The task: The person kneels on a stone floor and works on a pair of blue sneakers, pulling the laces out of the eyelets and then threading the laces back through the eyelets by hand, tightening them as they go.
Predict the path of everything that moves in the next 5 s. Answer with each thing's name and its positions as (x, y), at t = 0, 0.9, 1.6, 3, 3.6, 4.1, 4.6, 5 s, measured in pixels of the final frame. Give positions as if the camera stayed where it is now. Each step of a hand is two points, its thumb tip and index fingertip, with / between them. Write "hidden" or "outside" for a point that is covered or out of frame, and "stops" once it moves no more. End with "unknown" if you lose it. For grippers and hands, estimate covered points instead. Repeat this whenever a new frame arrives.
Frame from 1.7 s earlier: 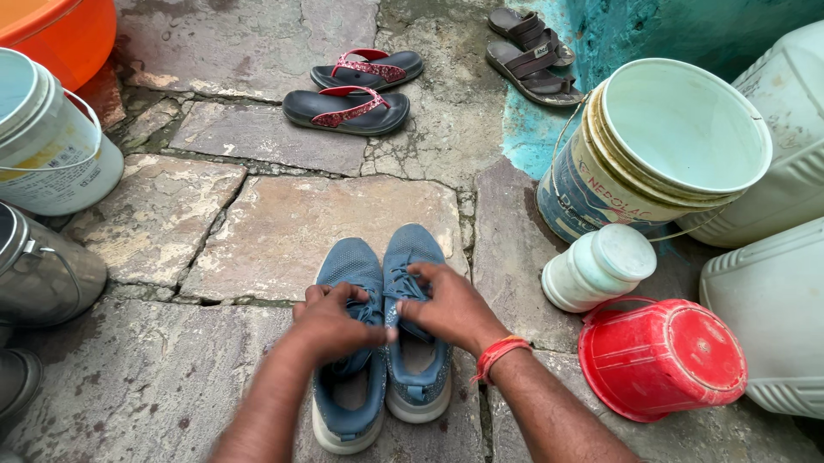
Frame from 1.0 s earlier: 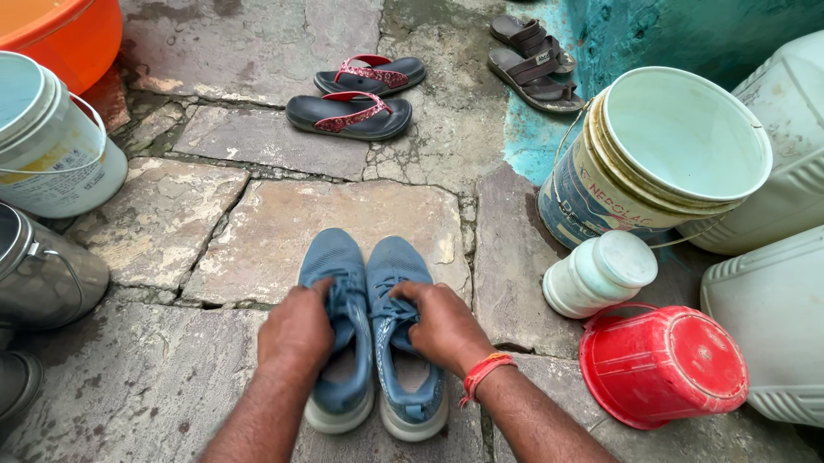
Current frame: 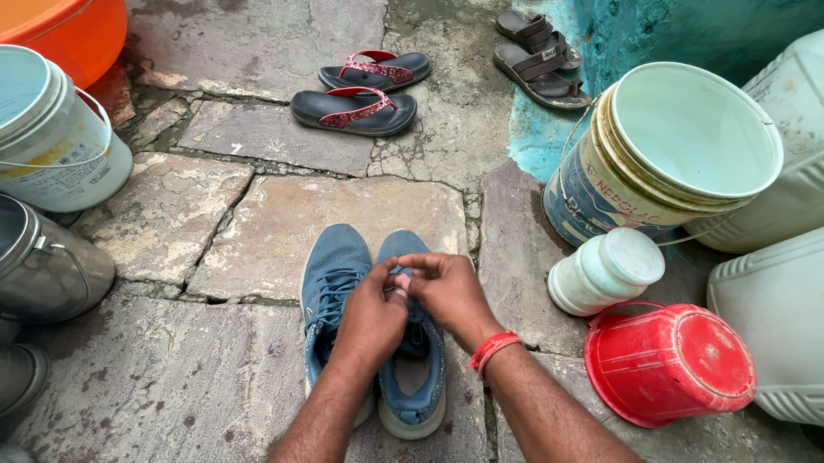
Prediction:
blue shoelace: (336, 296) (336, 296) (336, 296) hidden (336, 307) (344, 311) (345, 303) (340, 303)
blue shoelace: (400, 279) (402, 265) (397, 286) (405, 272) (408, 305) stops
left hand: (400, 290)/(393, 260) (407, 312)/(409, 301) (399, 304)/(401, 299) (414, 168)/(412, 146) (343, 353)/(314, 328) (343, 319)/(326, 305) (346, 309)/(324, 307) (318, 292)/(316, 291)
right hand: (400, 282)/(399, 266) (414, 206)/(414, 191) (411, 236)/(400, 209) (427, 229)/(416, 201) (346, 339)/(341, 288) (372, 342)/(353, 307) (358, 298)/(355, 284) (349, 337)/(357, 278)

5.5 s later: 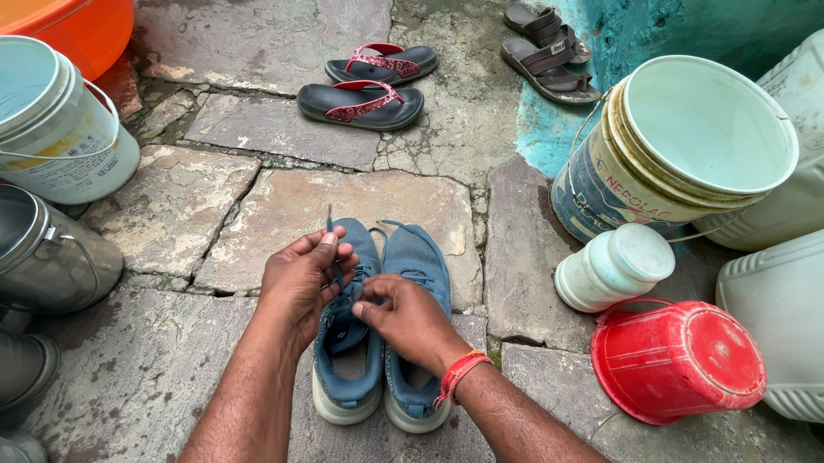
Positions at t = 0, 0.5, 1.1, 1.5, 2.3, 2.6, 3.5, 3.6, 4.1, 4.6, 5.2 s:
blue shoelace: (340, 277) (338, 269) (352, 286) (351, 276) (353, 279) (349, 278) (349, 278) (349, 278) (349, 278) (349, 278) (341, 297)
left hand: (333, 237)/(342, 235) (265, 124)/(291, 124) (359, 320)/(350, 292) (321, 233)/(332, 245) (351, 247)/(334, 228) (375, 320)/(351, 291) (338, 312)/(337, 309) (349, 326)/(344, 309) (367, 306)/(368, 294) (317, 322)/(340, 281) (346, 321)/(333, 300)
right hand: (353, 315)/(359, 300) (358, 327)/(360, 303) (395, 237)/(391, 261) (424, 167)/(413, 173) (382, 261)/(376, 250) (376, 332)/(382, 296) (393, 312)/(391, 287) (387, 315)/(388, 291) (374, 323)/(384, 301) (387, 329)/(382, 304) (380, 300)/(401, 297)

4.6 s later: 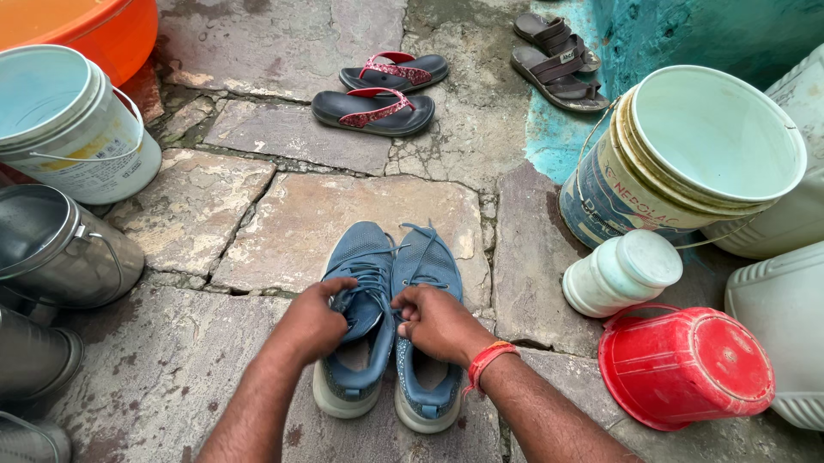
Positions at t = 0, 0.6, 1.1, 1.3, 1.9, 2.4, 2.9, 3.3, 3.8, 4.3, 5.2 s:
blue shoelace: (366, 280) (359, 297) (358, 312) (360, 319) (344, 309) (344, 292) (341, 261) (355, 243) (356, 243) (368, 249) (353, 277)
left hand: (331, 325)/(353, 285) (359, 324)/(346, 304) (325, 336)/(322, 314) (326, 332)/(323, 321) (347, 227)/(354, 246) (364, 164)/(371, 192) (339, 158)/(352, 168) (376, 264)/(382, 266) (347, 265)/(348, 265) (396, 286)/(399, 278) (374, 275)/(370, 279)
right hand: (398, 332)/(394, 308) (392, 303)/(412, 301) (393, 300)/(396, 295) (387, 296)/(390, 286) (387, 252)/(381, 247) (354, 238)/(349, 240) (355, 214)/(353, 226) (376, 197)/(365, 198) (388, 198)/(388, 188) (373, 207)/(360, 189) (371, 300)/(378, 273)

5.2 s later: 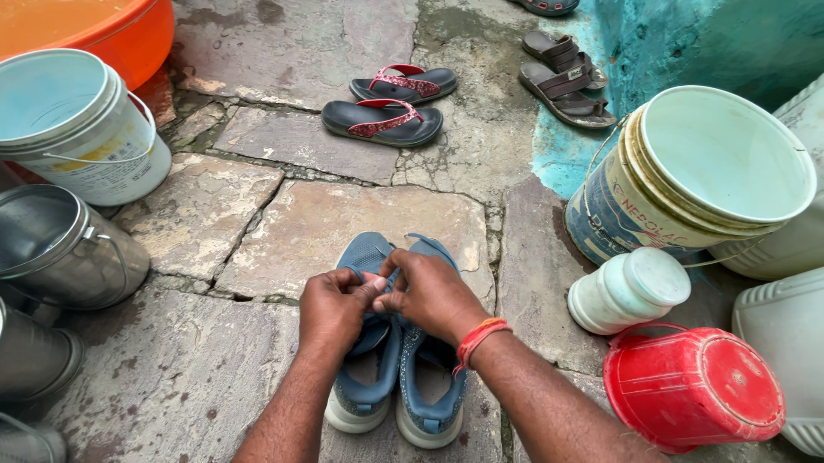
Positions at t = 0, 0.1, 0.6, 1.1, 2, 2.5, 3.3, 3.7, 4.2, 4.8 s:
left hand: (382, 283)/(377, 286) (378, 280)/(374, 285) (359, 277)/(354, 286) (356, 276)/(352, 281) (380, 312)/(365, 295) (374, 302)/(357, 296) (363, 295)/(372, 296) (369, 306)/(375, 297) (383, 309)/(380, 304) (387, 303)/(384, 309)
right hand: (379, 308)/(387, 281) (376, 304)/(388, 282) (375, 314)/(369, 298) (375, 308)/(372, 301) (382, 294)/(392, 301) (378, 292)/(384, 305) (405, 322)/(417, 322) (403, 321)/(409, 316) (388, 291)/(383, 293) (392, 292)/(391, 286)

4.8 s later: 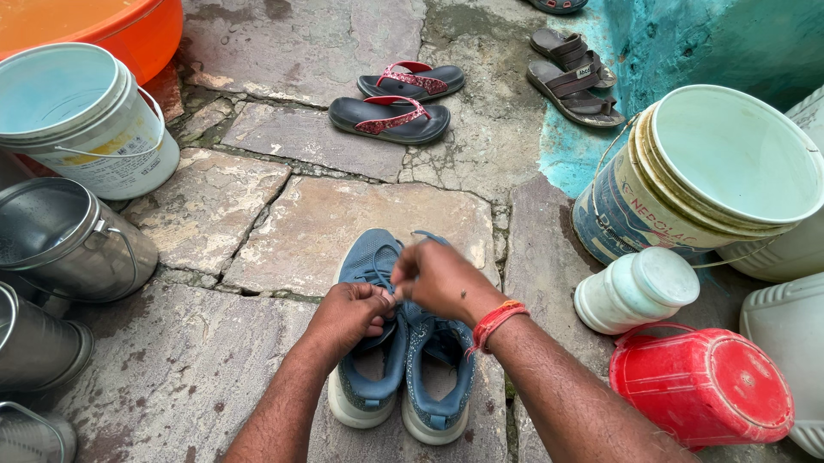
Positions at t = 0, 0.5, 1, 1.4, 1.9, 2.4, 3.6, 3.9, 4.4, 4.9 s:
blue sneaker: (436, 340) (436, 340) (436, 340) (436, 340) (436, 340) (436, 340) (439, 342) (446, 343) (456, 347) (460, 339)
blue shoelace: (382, 279) (384, 279) (381, 289) (388, 286) (383, 283) (389, 286) (422, 300) stops
blue shoelace: (438, 322) (438, 322) (438, 322) (438, 322) (438, 322) (438, 322) (438, 322) (438, 322) (464, 313) (460, 310)
left hand: (394, 300)/(390, 306) (383, 299)/(386, 301) (390, 314)/(372, 277) (386, 308)/(372, 278) (391, 310)/(388, 304) (388, 306)/(383, 313) (383, 284)/(379, 277) (470, 338)/(467, 310) (449, 331)/(447, 319) (444, 318)/(429, 287)
right hand: (399, 290)/(399, 284) (392, 311)/(396, 305) (393, 305)/(385, 298) (394, 302)/(394, 308) (400, 297)/(400, 307) (400, 300)/(398, 303) (452, 310)/(456, 293) (467, 334)/(457, 311) (477, 356)/(467, 309) (479, 339)/(458, 300)

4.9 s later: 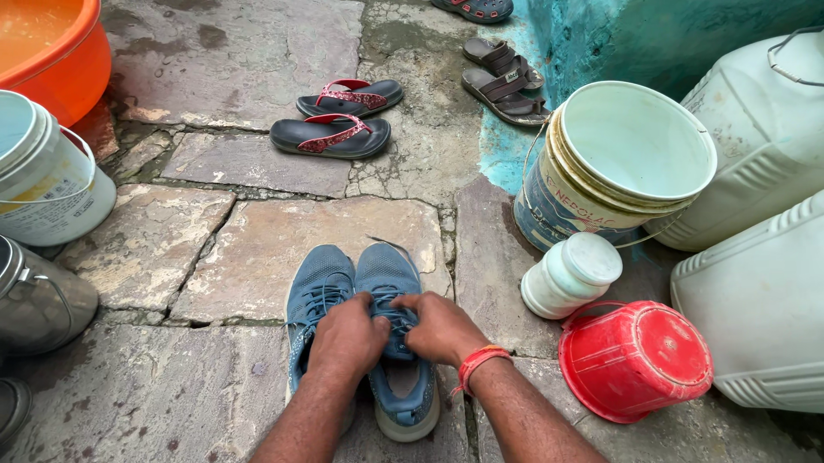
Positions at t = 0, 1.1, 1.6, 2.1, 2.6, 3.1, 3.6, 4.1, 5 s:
blue sneaker: (395, 341) (390, 338) (393, 338) (414, 347) (412, 346) (411, 344) (410, 345) (400, 344) (390, 332)
blue shoelace: (390, 313) (389, 300) (397, 308) (381, 281) (399, 274) (409, 276) (401, 288) (397, 297) (385, 295)
left hand: (381, 323)/(366, 295) (380, 329)/(379, 323) (398, 304)/(396, 296) (355, 195)/(365, 184) (389, 190)/(401, 177) (430, 330)/(398, 312) (391, 356)/(395, 319) (379, 345)/(381, 307) (352, 357)/(324, 314)
right hand: (416, 338)/(395, 303) (399, 296)/(393, 294) (409, 351)/(396, 301) (427, 355)/(410, 328) (380, 295)/(386, 302) (399, 253)/(399, 282) (395, 253)/(399, 285) (384, 261)/(393, 293) (382, 258)/(390, 291)

